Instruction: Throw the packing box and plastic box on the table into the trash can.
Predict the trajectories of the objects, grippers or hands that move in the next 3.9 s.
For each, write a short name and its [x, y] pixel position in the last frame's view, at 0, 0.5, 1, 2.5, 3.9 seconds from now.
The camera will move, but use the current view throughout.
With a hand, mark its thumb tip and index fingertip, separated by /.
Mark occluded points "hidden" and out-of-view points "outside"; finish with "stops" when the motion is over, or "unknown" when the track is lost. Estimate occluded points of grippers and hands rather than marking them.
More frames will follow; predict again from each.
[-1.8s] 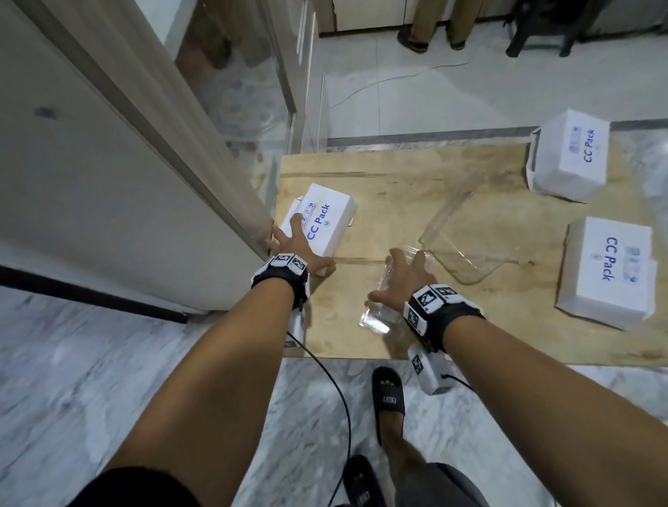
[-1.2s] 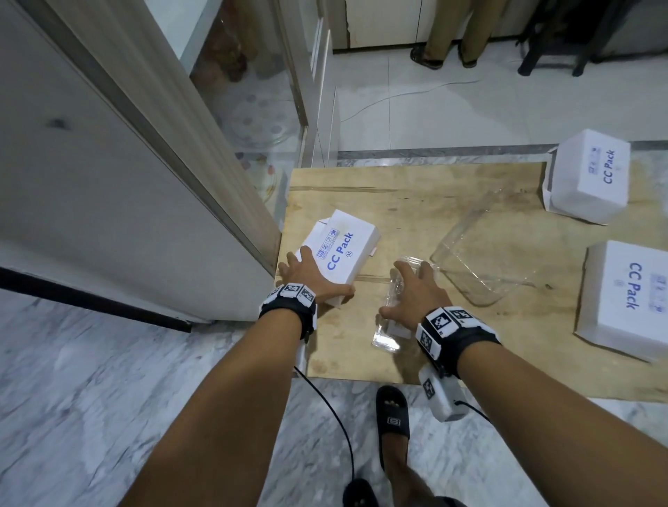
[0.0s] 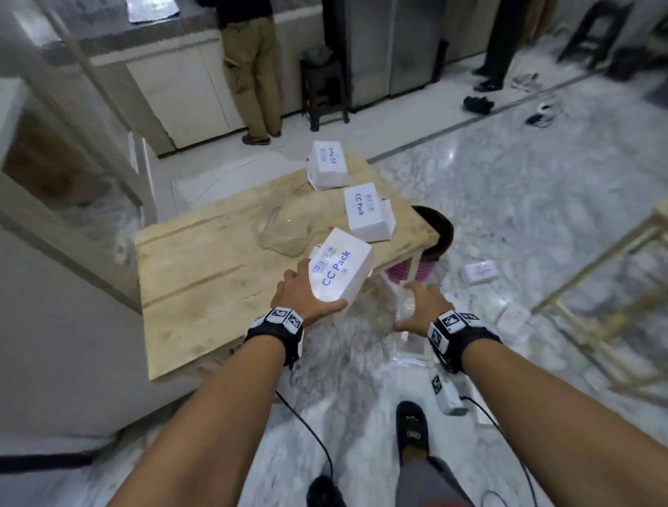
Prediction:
white CC Pack box: [339, 267] [493, 232] [476, 197] [430, 193] hidden
small clear plastic box: [407, 319] [567, 282] [524, 230] [439, 195] hidden
left hand: [348, 303]/[311, 265] [503, 258]/[461, 229] [494, 209]/[451, 197] [443, 180]/[417, 186] [307, 235]/[275, 197]
right hand: [389, 330]/[404, 287] [543, 285]/[554, 251] [508, 235]/[527, 220] [458, 188]/[469, 192] [349, 220]/[365, 188]

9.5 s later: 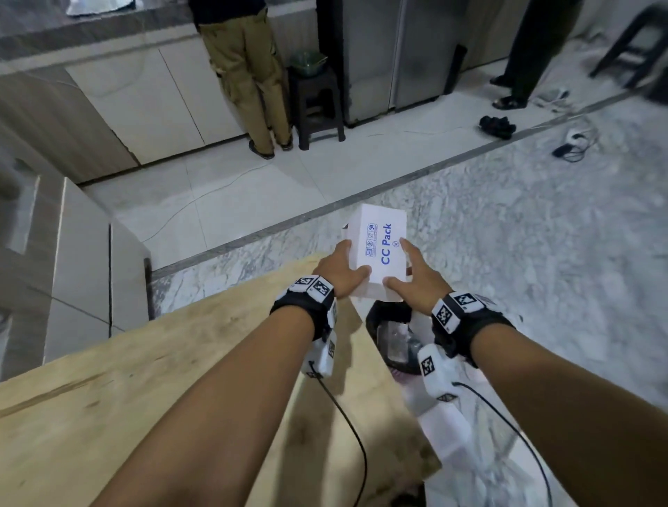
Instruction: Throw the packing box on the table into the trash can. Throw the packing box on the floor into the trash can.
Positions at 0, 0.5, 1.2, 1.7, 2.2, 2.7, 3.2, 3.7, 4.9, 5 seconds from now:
white CC Pack box: [378, 249] [454, 324] [412, 327] [407, 330] stops
left hand: [368, 265]/[347, 239] [470, 325]/[442, 311] [426, 323]/[403, 314] [446, 316]/[431, 324] [524, 440]/[495, 394] outside outside outside outside outside
right hand: [386, 278]/[404, 239] [489, 335]/[492, 312] [446, 335]/[452, 326] [483, 339]/[485, 330] [545, 477]/[551, 443] outside outside outside outside outside

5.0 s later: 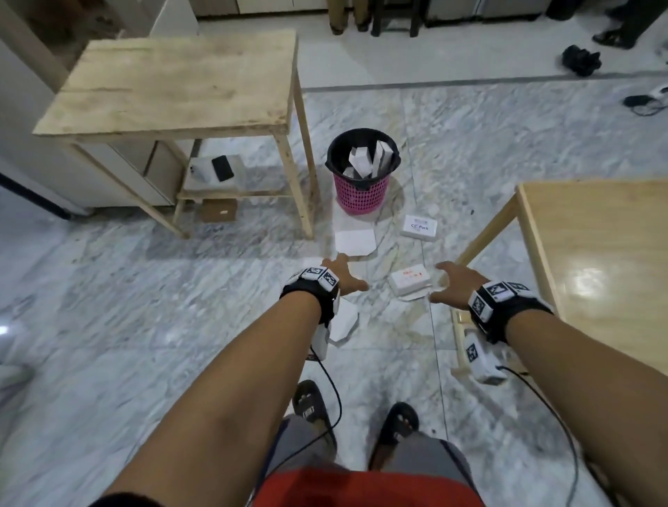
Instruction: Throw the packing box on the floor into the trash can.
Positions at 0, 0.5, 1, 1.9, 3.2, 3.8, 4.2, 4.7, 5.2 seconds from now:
plain white box: [342, 320] [342, 320] [347, 312] [343, 304] [307, 113] [340, 79] [351, 125] [353, 155] [353, 157]
white box with red print: [409, 280] [409, 280] [407, 281] [390, 296] [383, 133] [402, 88] [379, 138] [369, 161] [371, 168]
left hand: [368, 286]/[344, 259] [352, 314]/[336, 289] [355, 330]/[341, 295] [350, 318]/[334, 285] [320, 114]/[284, 77] [359, 58]/[328, 40] [365, 105]/[343, 96] [353, 150]/[348, 154] [353, 149]/[350, 154]
right hand: [429, 298]/[438, 265] [400, 306]/[401, 280] [403, 298]/[399, 274] [376, 307]/[396, 284] [357, 129]/[401, 111] [383, 60]/[417, 66] [375, 107]/[396, 126] [361, 147]/[379, 149] [366, 159]/[377, 152]

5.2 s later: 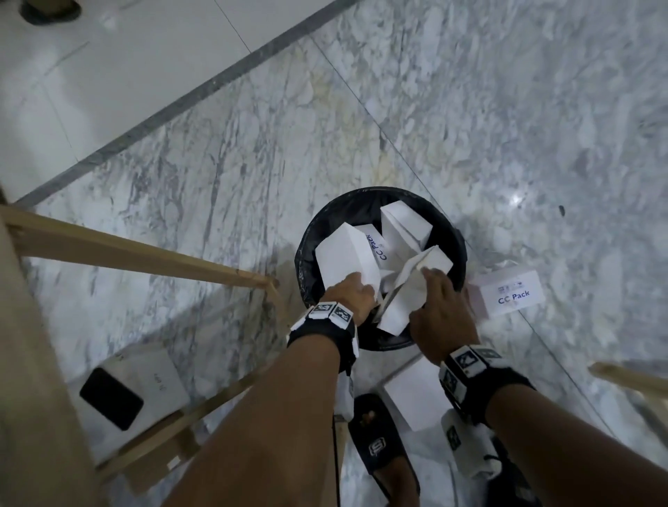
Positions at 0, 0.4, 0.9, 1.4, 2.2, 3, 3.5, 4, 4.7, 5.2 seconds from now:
plain white box: [420, 392] [420, 392] [420, 392] [420, 392] [420, 392] [433, 351] [471, 408] outside [509, 398] [454, 386]
white CC Pack box in clear film: [506, 292] [506, 292] [506, 292] [506, 292] [506, 292] [502, 303] [546, 351] outside [597, 437] [525, 380]
left hand: [365, 286]/[355, 285] [389, 288]/[366, 282] [647, 463]/[506, 369] outside [480, 439]/[438, 376] [439, 381]/[419, 337] [492, 456]/[444, 390] outside [561, 482]/[452, 376] [473, 426]/[434, 370]
right hand: [423, 315]/[429, 275] [448, 308]/[454, 259] outside outside [530, 367]/[520, 312] [494, 332]/[488, 297] [558, 395]/[557, 335] outside outside/[609, 398] [530, 419]/[520, 360]

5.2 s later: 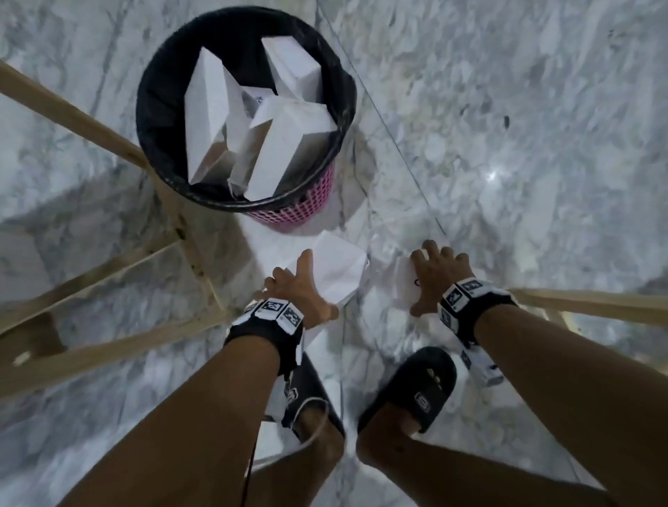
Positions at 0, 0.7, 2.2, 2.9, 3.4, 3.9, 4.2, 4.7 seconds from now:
plain white box: [329, 272] [330, 255] outside outside outside outside outside outside
white CC Pack box in clear film: [420, 280] [385, 248] [226, 42] [250, 60] [246, 77] [250, 62] [256, 65] [283, 91]
left hand: [338, 314]/[309, 252] [335, 292]/[312, 247] [177, 40]/[136, 72] [158, 56]/[155, 72] [164, 66]/[157, 75] [163, 66]/[158, 87] [161, 65]/[158, 85] [159, 53]/[158, 77]
right hand: [412, 318]/[418, 258] [382, 278]/[378, 230] [179, 65]/outside [223, 29]/outside [207, 33]/[268, 56] [234, 20]/[288, 11] [249, 27]/[304, 24] [276, 15]/[313, 69]

